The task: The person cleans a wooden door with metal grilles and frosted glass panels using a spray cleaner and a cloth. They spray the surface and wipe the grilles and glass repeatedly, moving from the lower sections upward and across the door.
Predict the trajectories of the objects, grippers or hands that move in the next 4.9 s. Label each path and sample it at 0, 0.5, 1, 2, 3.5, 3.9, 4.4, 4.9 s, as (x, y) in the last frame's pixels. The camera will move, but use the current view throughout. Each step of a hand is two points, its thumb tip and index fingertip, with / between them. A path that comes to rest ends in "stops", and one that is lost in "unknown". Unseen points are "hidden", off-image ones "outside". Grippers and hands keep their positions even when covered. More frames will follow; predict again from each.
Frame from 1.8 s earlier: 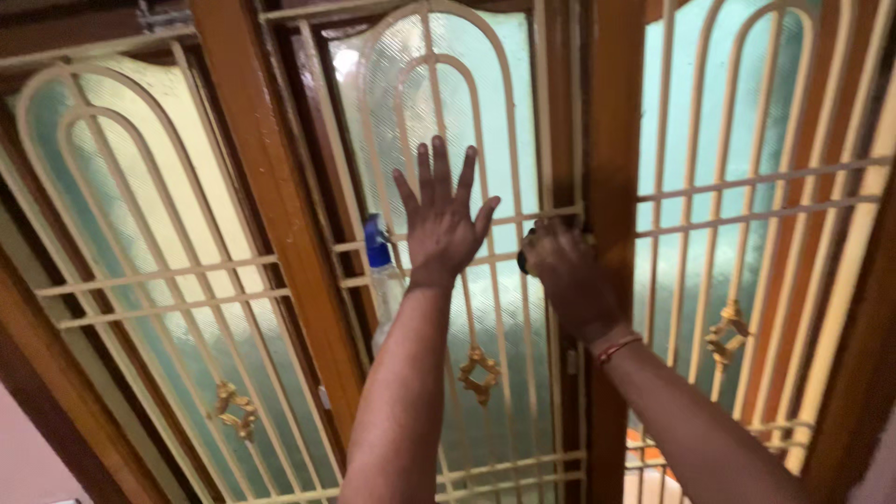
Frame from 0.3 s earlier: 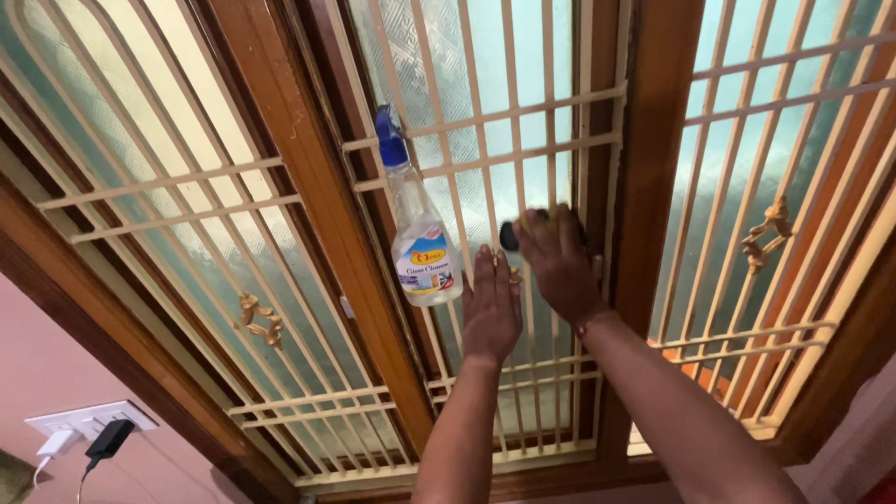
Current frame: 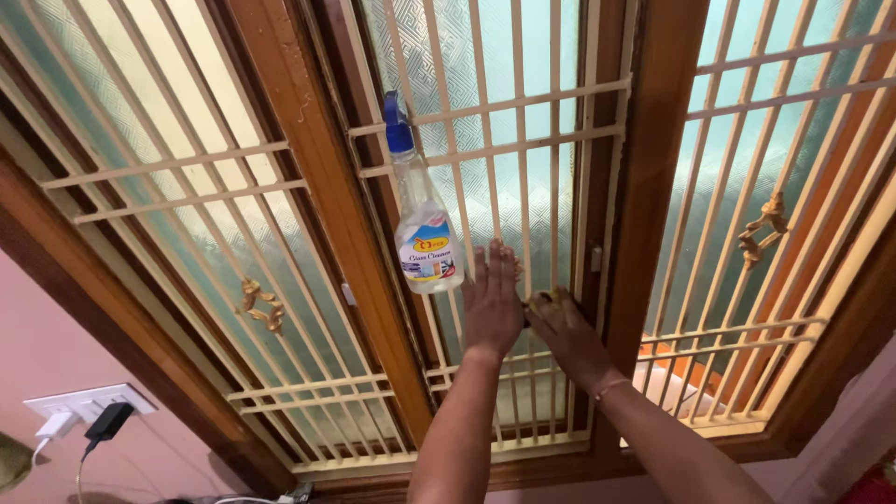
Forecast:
yellow and black cleaning cloth: (543, 304) (530, 216) (543, 352) (523, 348) (500, 325) (502, 352) (510, 349) (572, 335)
left hand: (510, 292)/(505, 249) (500, 298)/(498, 257) (497, 303)/(499, 260) (466, 356)/(480, 318) (458, 375)/(466, 346) (468, 382)/(480, 358) (465, 383)/(475, 350) (472, 375)/(485, 348)
right hand: (549, 329)/(528, 306) (532, 224)/(523, 195) (548, 364)/(542, 353) (522, 357)/(511, 342) (475, 352)/(468, 325) (513, 373)/(498, 360) (497, 374)/(485, 361) (565, 337)/(567, 333)

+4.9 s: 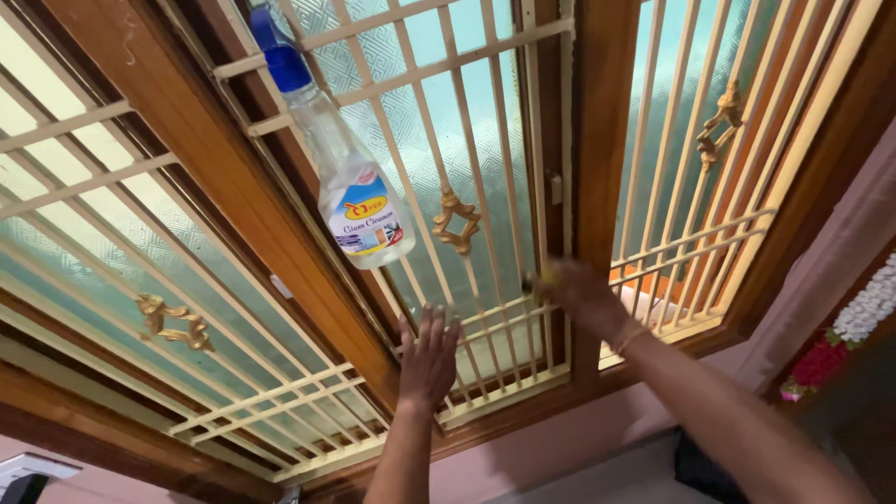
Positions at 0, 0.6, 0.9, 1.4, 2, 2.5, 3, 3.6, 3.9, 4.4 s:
yellow and black cleaning cloth: (546, 283) (571, 254) (581, 217) (608, 126) (612, 91) outside outside outside outside outside
left hand: (445, 347)/(453, 315) (488, 304)/(505, 275) (498, 280)/(518, 247) (533, 208)/(553, 167) (543, 133)/(563, 80) (555, 8)/outside outside outside outside outside
right hand: (539, 287)/(540, 281) (578, 259)/(557, 253) (605, 191)/(586, 186) (599, 153)/(600, 146) (621, 125)/(593, 127) (646, 22)/(617, 40) outside outside outside outside

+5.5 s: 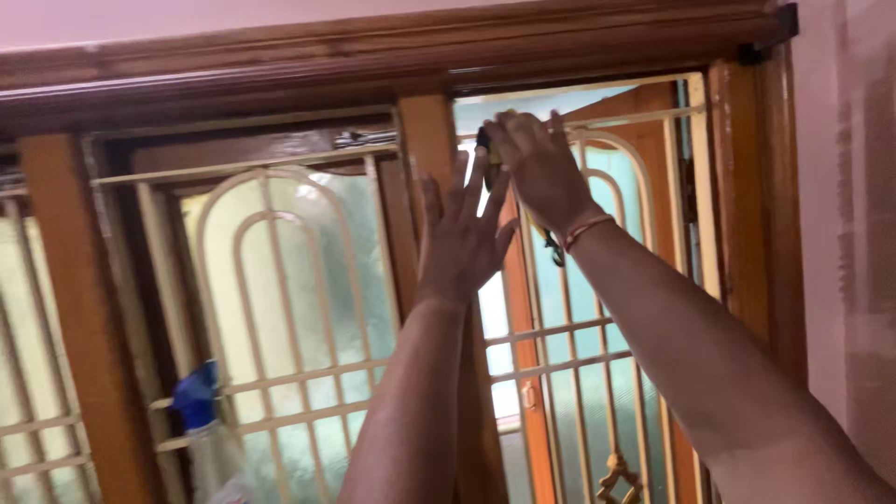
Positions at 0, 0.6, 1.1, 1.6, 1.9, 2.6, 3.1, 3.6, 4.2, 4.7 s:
yellow and black cleaning cloth: (501, 157) (662, 94) (654, 161) (639, 152) (660, 134) (684, 216) (661, 165) (669, 219) (641, 245) (612, 162)
left hand: (516, 224)/(504, 169) (538, 204)/(518, 143) (556, 201)/(526, 133) (564, 205)/(531, 135) (557, 215)/(531, 150) (560, 237)/(546, 183) (558, 241)/(546, 185) (558, 241)/(548, 184) (552, 240)/(540, 185) (545, 233)/(535, 180)
right hand: (515, 162)/(496, 129) (644, 99)/(626, 98) (645, 114)/(637, 102) (580, 139)/(562, 114) (640, 151)/(632, 116) (690, 204)/(680, 178) (606, 162)/(602, 132) (658, 211)/(647, 179) (598, 269)/(581, 245) (588, 135)/(594, 104)

